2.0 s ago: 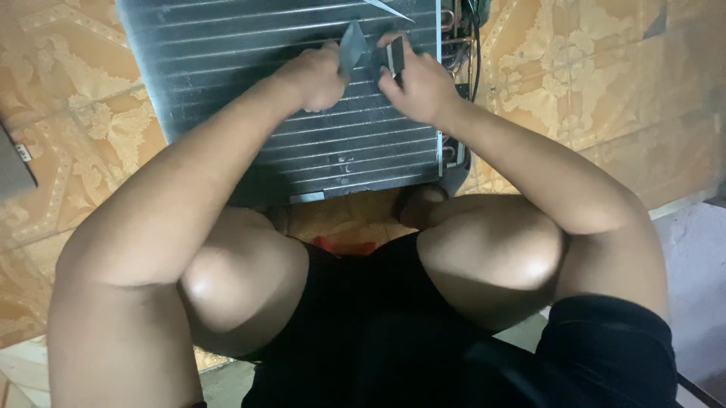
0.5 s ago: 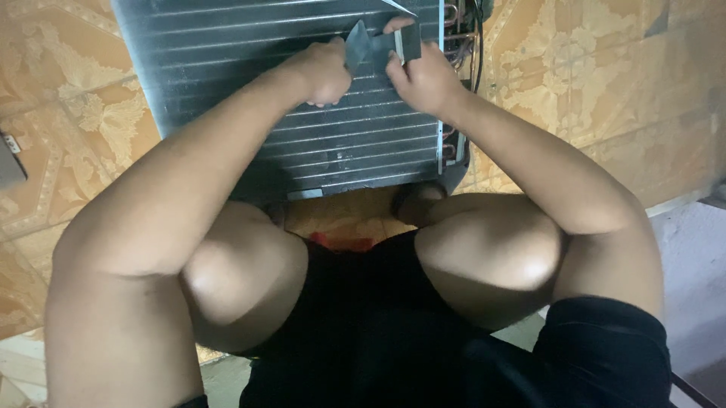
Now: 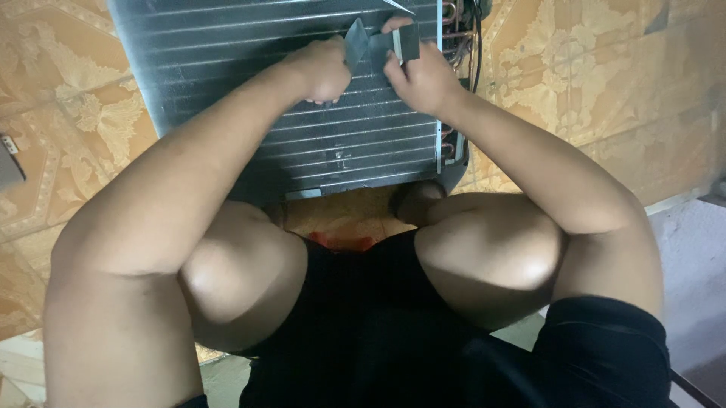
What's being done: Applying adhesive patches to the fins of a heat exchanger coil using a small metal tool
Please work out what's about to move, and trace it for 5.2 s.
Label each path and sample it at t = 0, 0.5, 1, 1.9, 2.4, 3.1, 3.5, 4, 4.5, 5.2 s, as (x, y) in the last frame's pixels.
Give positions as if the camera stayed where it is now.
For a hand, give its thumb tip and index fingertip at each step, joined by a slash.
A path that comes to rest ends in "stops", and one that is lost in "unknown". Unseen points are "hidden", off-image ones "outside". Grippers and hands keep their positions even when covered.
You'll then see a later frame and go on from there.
gray adhesive patch strip: (356, 43) (356, 43) (356, 46) (357, 49) (359, 56) stops
left hand: (340, 82)/(347, 73) (344, 77)/(351, 69) (348, 73)/(354, 70) (348, 65)/(353, 84) (346, 76)/(353, 94) (339, 105)/(341, 109) (349, 90)/(347, 111) (341, 89)/(341, 108) (354, 98)/(363, 99) (346, 87)/(353, 95)
right hand: (391, 53)/(384, 32) (389, 52)/(383, 31) (391, 53)/(384, 31) (390, 53)/(383, 33) (389, 55)/(382, 33) (389, 54)/(384, 32) (389, 54)/(382, 31) (390, 52)/(382, 31) (392, 64)/(383, 37) (388, 72)/(380, 39)

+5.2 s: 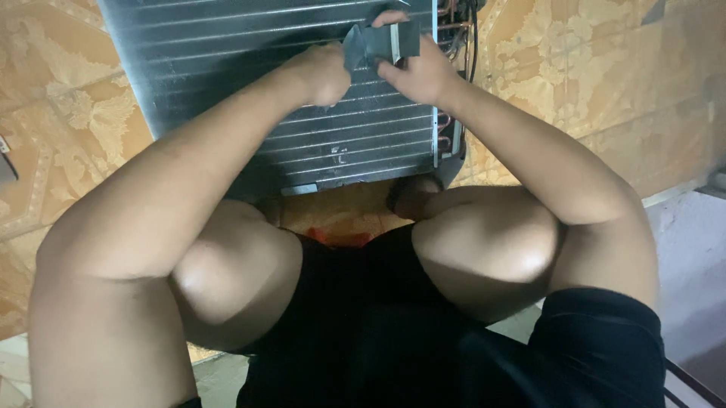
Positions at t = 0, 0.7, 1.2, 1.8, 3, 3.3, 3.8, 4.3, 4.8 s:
gray adhesive patch strip: (355, 46) (355, 36) (344, 28) (345, 35) (343, 34) (344, 33) (346, 39) (349, 48) (348, 48)
left hand: (342, 80)/(348, 88) (350, 66)/(341, 51) (337, 69)/(335, 44) (337, 71)/(333, 46) (331, 54)/(333, 50) (328, 54)/(331, 47) (332, 62)/(334, 51) (334, 62)/(333, 60) (337, 67)/(334, 70)

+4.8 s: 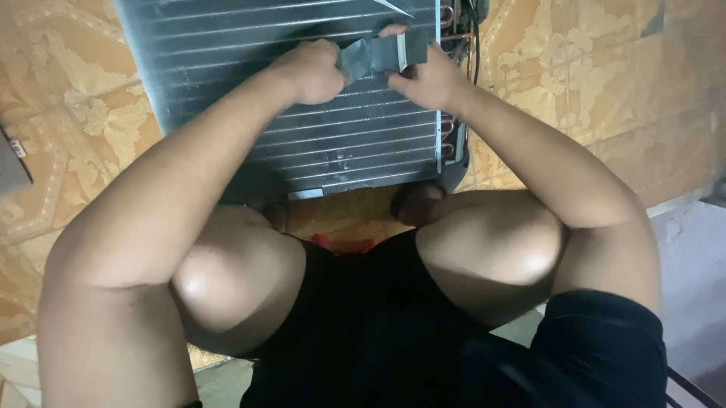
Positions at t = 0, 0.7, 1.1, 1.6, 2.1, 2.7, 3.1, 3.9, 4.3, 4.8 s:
left hand: (344, 77)/(341, 80) (345, 75)/(344, 77) (345, 76)/(346, 86) (338, 73)/(340, 76) (337, 77)/(341, 78) (338, 79)/(340, 80) (340, 79)/(343, 86) (342, 80)/(342, 88) (352, 81)/(351, 90) (350, 77)/(349, 60)

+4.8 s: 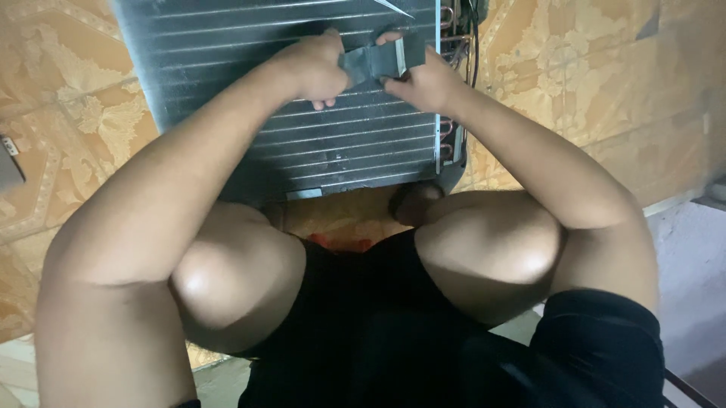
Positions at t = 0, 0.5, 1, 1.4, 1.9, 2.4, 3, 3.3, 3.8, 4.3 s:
gray adhesive patch strip: (356, 66) (355, 61) (357, 61) (360, 60) (360, 61) (356, 50) (358, 44) stops
flattened gray tape roll: (406, 52) (405, 54) (403, 53) (406, 48) (406, 47) (413, 34) (407, 41) (407, 37) (401, 20) (404, 24)
left hand: (350, 78)/(348, 61) (341, 68)/(348, 66) (353, 53)/(355, 72) (363, 60)/(363, 57) (355, 60)/(356, 67) (348, 51)/(358, 48) (344, 48)/(354, 46) (345, 44)/(357, 53) (342, 39)/(345, 26) (347, 44)/(353, 27)
right hand: (385, 82)/(378, 47) (385, 83)/(378, 48) (383, 85)/(376, 47) (391, 53)/(378, 39) (389, 51)/(379, 39) (397, 39)/(386, 24) (390, 40)/(382, 20) (392, 36)/(382, 20) (383, 23)/(380, 15) (386, 29)/(383, 14)

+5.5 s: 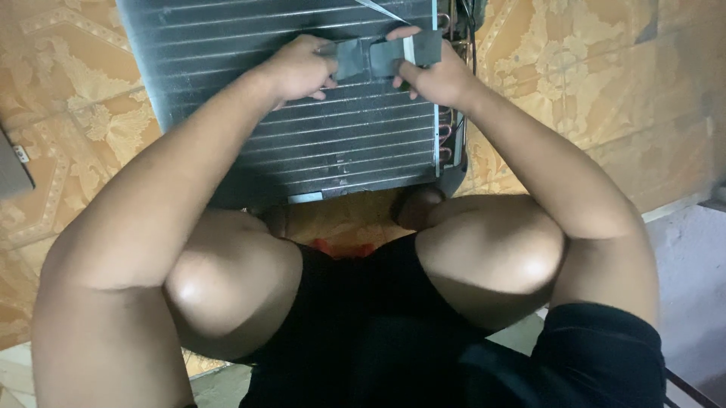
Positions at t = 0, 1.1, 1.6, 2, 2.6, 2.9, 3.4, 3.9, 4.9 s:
flattened gray tape roll: (415, 50) (405, 56) stops
left hand: (336, 63)/(341, 50) (339, 68)/(342, 56) (344, 66)/(352, 62) (344, 64)/(345, 53) (345, 65)/(344, 52) (347, 64)/(350, 60) (349, 61)/(348, 54) (350, 65)/(355, 63) (350, 64)/(352, 61)
right hand: (401, 65)/(388, 39) (389, 72)/(380, 49) stops

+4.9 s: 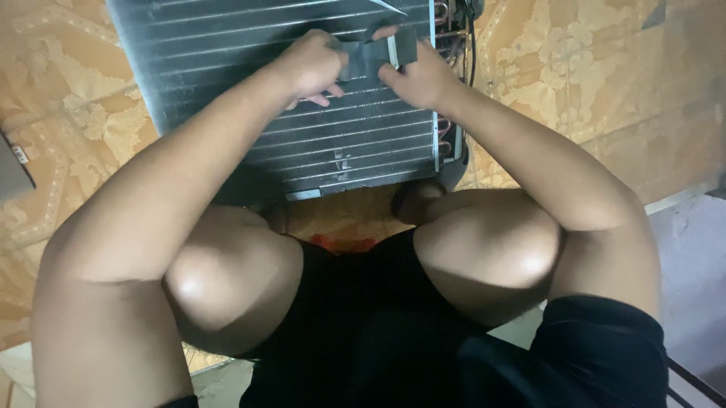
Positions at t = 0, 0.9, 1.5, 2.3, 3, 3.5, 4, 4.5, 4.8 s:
left hand: (345, 57)/(348, 53) (349, 57)/(349, 49) (344, 56)/(341, 43) (351, 45)/(344, 36) (348, 49)/(355, 49) (345, 48)/(350, 46) (344, 48)/(344, 46) (339, 55)/(347, 54) (339, 56)/(343, 49)
right hand: (385, 67)/(376, 37) (383, 67)/(373, 39) (382, 67)/(373, 40) (379, 56)/(376, 32) (389, 37)/(375, 33) (382, 53)/(374, 37) (381, 54)/(371, 41) (383, 52)/(376, 36) (383, 58)/(373, 40)

